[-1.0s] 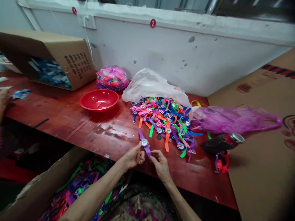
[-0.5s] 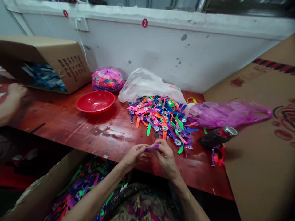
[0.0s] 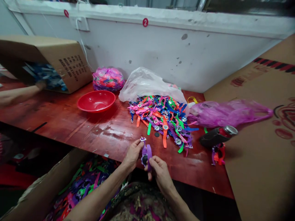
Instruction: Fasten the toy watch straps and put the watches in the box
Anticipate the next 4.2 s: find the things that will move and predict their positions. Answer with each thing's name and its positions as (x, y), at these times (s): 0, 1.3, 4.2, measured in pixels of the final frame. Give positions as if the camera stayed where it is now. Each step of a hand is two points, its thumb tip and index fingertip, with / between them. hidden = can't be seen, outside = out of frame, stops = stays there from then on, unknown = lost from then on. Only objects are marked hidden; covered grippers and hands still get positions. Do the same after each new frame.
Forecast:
left hand: (147, 142)/(147, 141) (147, 150)/(149, 154) unknown
right hand: (149, 158)/(148, 164) (150, 157)/(151, 162) (167, 127)/(164, 125)

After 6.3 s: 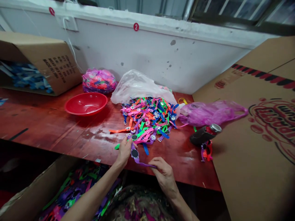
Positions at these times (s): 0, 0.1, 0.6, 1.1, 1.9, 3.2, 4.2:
purple toy watch: (135, 153) (138, 159) (144, 167) (143, 175) (138, 169) hidden hidden
pink toy watch: (144, 136) (144, 136) (144, 136) (144, 136) (144, 136) (144, 136) (101, 153)
left hand: (133, 138)/(134, 137) (137, 141)/(138, 140) (145, 151)/(149, 151) (145, 161)/(148, 165) (139, 162)/(141, 164) (117, 169)/(121, 166) (103, 147)/(101, 144)
right hand: (151, 166)/(148, 166) (151, 163)/(150, 161) (142, 159)/(144, 141) (146, 163)/(144, 159) (157, 153)/(157, 155) (161, 122)/(158, 121) (105, 161)/(99, 154)

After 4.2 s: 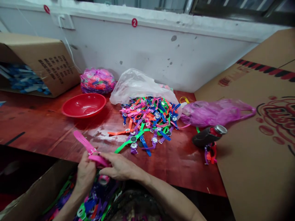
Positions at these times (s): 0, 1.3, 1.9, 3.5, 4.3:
pink toy watch: (98, 160) (83, 193) (83, 193) (83, 193) hidden
purple toy watch: (154, 140) (154, 140) (152, 153) (162, 146) (162, 146)
left hand: (100, 152)/(99, 149) (90, 154)/(93, 149) (120, 146)/(118, 138) (90, 170)/(92, 166) unknown
right hand: (102, 169)/(95, 160) (143, 131)/(143, 129) (149, 154)/(146, 149) (137, 136)/(140, 134) (136, 178)/(129, 179)

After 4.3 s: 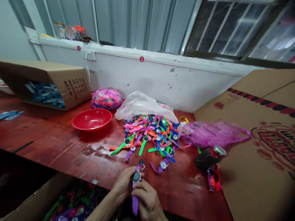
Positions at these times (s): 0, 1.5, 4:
purple toy watch: (136, 177) (124, 214) hidden
right hand: (136, 194)/(129, 194) (122, 200)/(126, 215) (150, 215)/(150, 213)

